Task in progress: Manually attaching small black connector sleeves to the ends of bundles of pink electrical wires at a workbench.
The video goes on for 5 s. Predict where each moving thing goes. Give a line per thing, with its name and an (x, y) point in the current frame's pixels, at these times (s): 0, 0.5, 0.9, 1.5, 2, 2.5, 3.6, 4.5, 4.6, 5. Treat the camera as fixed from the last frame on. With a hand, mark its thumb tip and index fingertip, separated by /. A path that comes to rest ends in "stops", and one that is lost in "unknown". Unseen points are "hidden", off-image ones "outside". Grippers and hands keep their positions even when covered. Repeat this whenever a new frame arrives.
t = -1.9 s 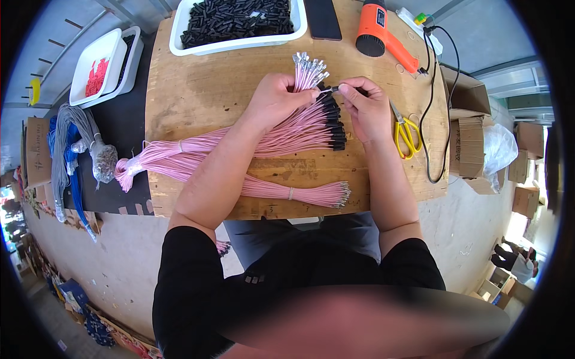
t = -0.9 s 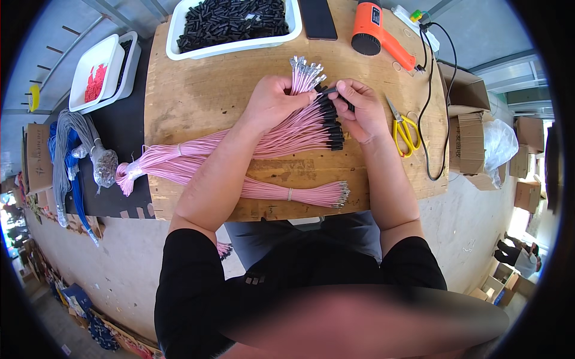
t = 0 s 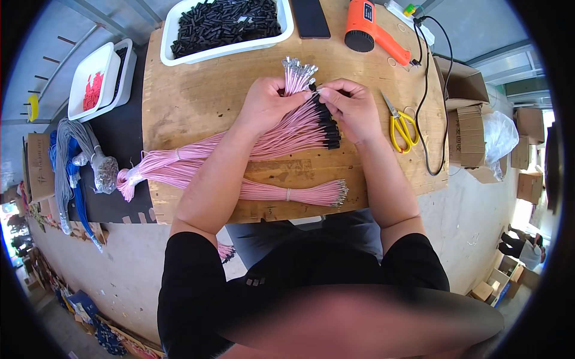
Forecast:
right hand: (325, 89)/(322, 88) (348, 77)/(340, 69) (349, 75)/(340, 67) (331, 86)/(327, 80) (332, 89)/(332, 81) (333, 91)/(334, 82) (331, 90)/(331, 84) (338, 82)/(329, 84) stops

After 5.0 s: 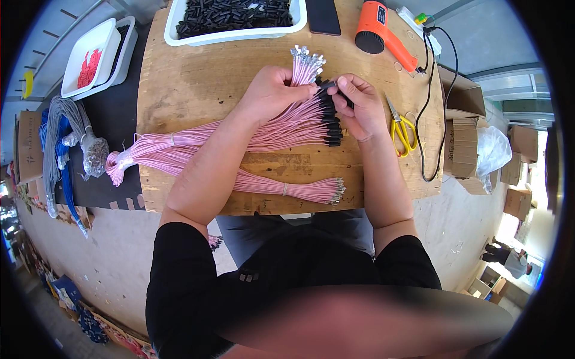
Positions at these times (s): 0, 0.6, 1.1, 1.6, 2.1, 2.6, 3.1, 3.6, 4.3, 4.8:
left hand: (313, 88)/(307, 91) (313, 103)/(310, 93) (311, 94)/(307, 90) (311, 89)/(308, 90) (311, 85)/(309, 88) (311, 86)/(307, 88) (310, 86)/(308, 87) (310, 88)/(308, 89) stops
right hand: (343, 79)/(336, 81) (325, 91)/(323, 85) (330, 88)/(330, 86) (341, 84)/(333, 81) (351, 76)/(346, 69) (353, 79)/(336, 67) (346, 82)/(338, 76) (335, 87)/(334, 79) (336, 89)/(334, 81) (348, 77)/(335, 79)

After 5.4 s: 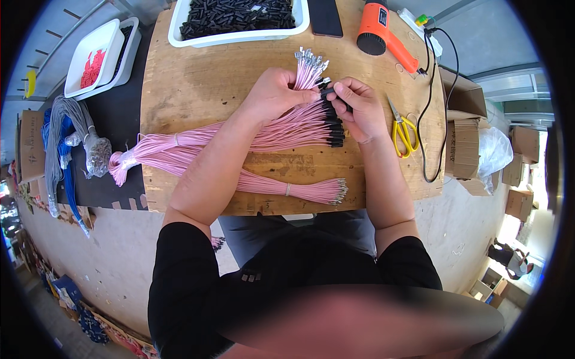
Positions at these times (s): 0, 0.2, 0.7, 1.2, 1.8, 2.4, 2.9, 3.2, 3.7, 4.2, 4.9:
handful of black connector sleeves: (346, 104) (349, 103) (353, 92) (351, 92) (347, 93) (352, 93) (362, 97) (358, 94) (360, 95) (358, 98) (355, 88)
right hand: (340, 84)/(333, 85) (342, 82)/(336, 81) (334, 90)/(331, 79) (331, 88)/(329, 78) (328, 91)/(327, 88) (332, 87)/(331, 87) (358, 78)/(350, 70) (357, 77)/(349, 70) (357, 77)/(349, 68) (353, 79)/(350, 71) (340, 89)/(338, 81)

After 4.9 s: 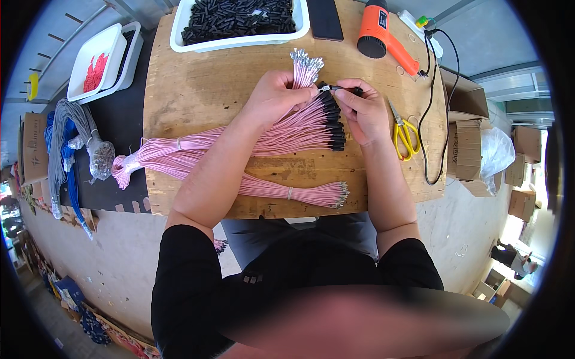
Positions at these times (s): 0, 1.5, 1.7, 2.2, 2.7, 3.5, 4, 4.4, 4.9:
handful of black connector sleeves: (356, 92) (357, 94) (358, 92) (349, 106) (347, 106) (348, 97) (355, 102) (355, 98) (353, 103)
right hand: (340, 93)/(339, 84) (338, 91)/(336, 85) (343, 86)/(339, 82) (345, 85)/(335, 87) (342, 86)/(334, 86) (327, 95)/(327, 93) (349, 83)/(337, 77) (354, 79)/(342, 71) (348, 84)/(341, 81)

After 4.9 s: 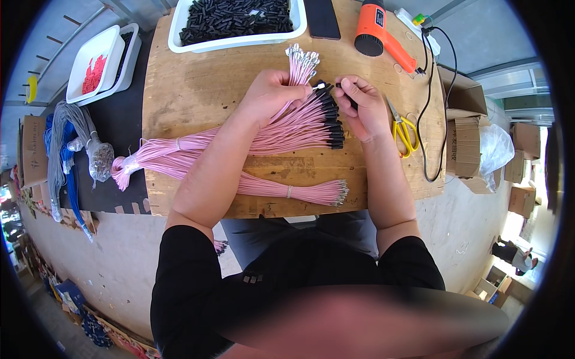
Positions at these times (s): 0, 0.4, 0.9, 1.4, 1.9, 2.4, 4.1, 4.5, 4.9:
right hand: (346, 83)/(339, 80) (336, 90)/(332, 82) (334, 92)/(330, 82) (335, 91)/(332, 81) (335, 92)/(331, 82) (333, 91)/(330, 84) (331, 88)/(329, 81) (338, 85)/(333, 84) (358, 79)/(350, 69)

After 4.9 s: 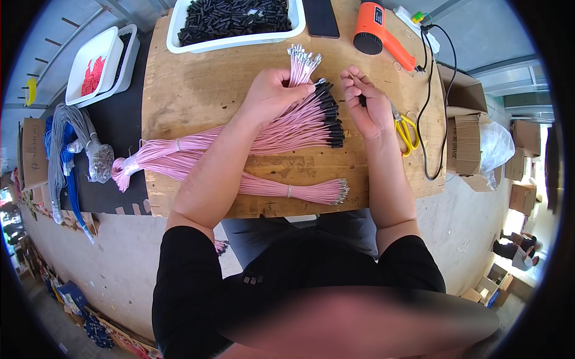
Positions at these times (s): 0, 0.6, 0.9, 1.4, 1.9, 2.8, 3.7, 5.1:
handful of black connector sleeves: (362, 100) (358, 93) (355, 99) (350, 102) (353, 89) hidden (346, 104) (352, 88)
right hand: (357, 78)/(349, 68) (356, 77)/(346, 72) (357, 75)/(347, 81) (342, 84)/(335, 77) (336, 88)/(333, 80) unknown

